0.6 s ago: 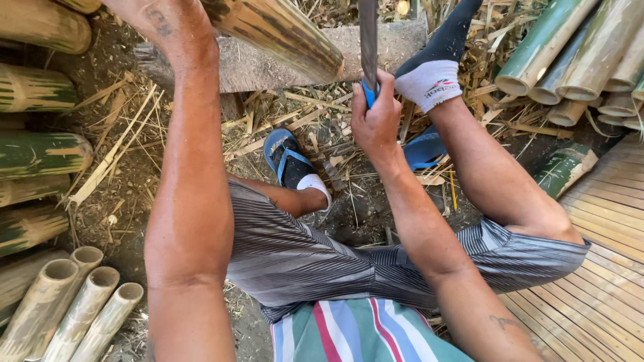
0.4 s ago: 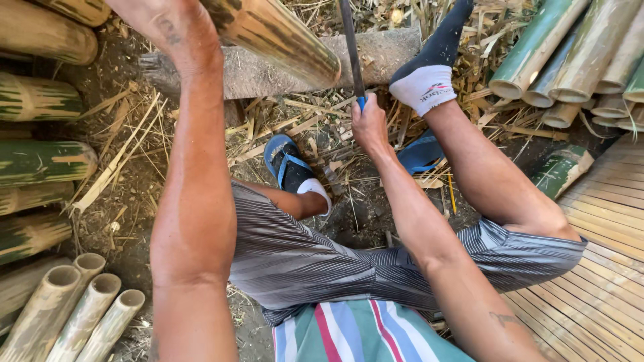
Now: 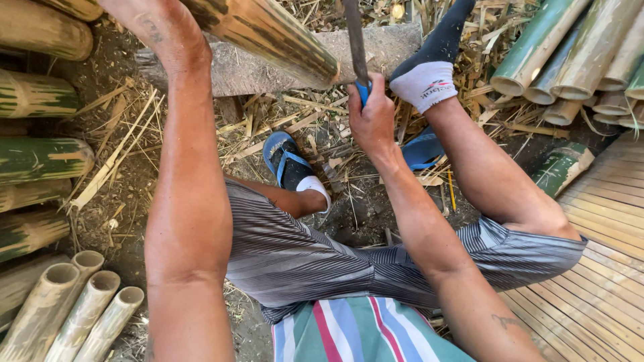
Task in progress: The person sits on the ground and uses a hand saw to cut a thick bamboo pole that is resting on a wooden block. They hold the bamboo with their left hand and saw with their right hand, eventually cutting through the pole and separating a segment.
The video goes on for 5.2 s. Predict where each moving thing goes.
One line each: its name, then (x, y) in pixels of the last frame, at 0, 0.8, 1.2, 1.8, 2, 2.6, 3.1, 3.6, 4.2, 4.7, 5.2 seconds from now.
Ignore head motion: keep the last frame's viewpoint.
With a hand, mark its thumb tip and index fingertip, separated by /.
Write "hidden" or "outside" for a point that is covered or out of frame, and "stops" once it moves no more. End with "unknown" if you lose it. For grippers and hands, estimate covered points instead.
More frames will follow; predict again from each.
thick green-streaked bamboo pole: hidden hidden hidden hidden hidden hidden hidden hidden (253, 33) (246, 29) (240, 26)
machete with blue handle: (357, 48) (350, 64) (360, 49) (347, 50) (351, 52) (371, 51) (361, 51) (343, 60) (357, 55) (349, 56) (348, 55)
right hand: (353, 88)/(364, 83) (350, 112)/(357, 114) (356, 91)/(366, 86) (346, 89)/(356, 85) (349, 89)/(358, 87) (356, 88)/(368, 82) (351, 92)/(359, 90) (351, 111)/(358, 112) (351, 92)/(358, 91) (348, 93)/(357, 88) (348, 100)/(358, 94)

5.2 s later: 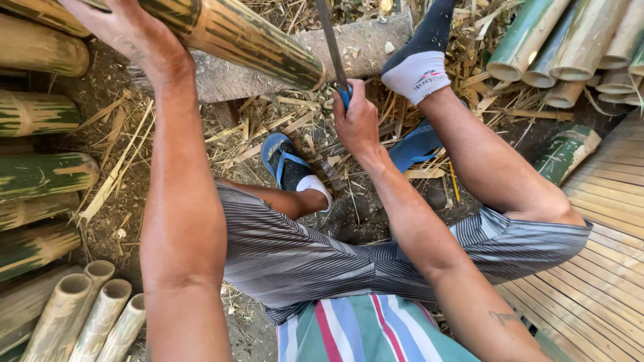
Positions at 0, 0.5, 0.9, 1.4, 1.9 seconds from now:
thick green-streaked bamboo pole: (223, 29) (204, 15) (290, 42) (368, 32) (242, 5)
machete with blue handle: (333, 50) (331, 54) outside outside (342, 21)
left hand: outside outside (194, 14)/(235, 25) (310, 69)/(292, 25) outside
right hand: (337, 95)/(346, 89) (335, 109)/(346, 98) (338, 86)/(340, 82) (367, 82)/(377, 64) (349, 97)/(358, 91)

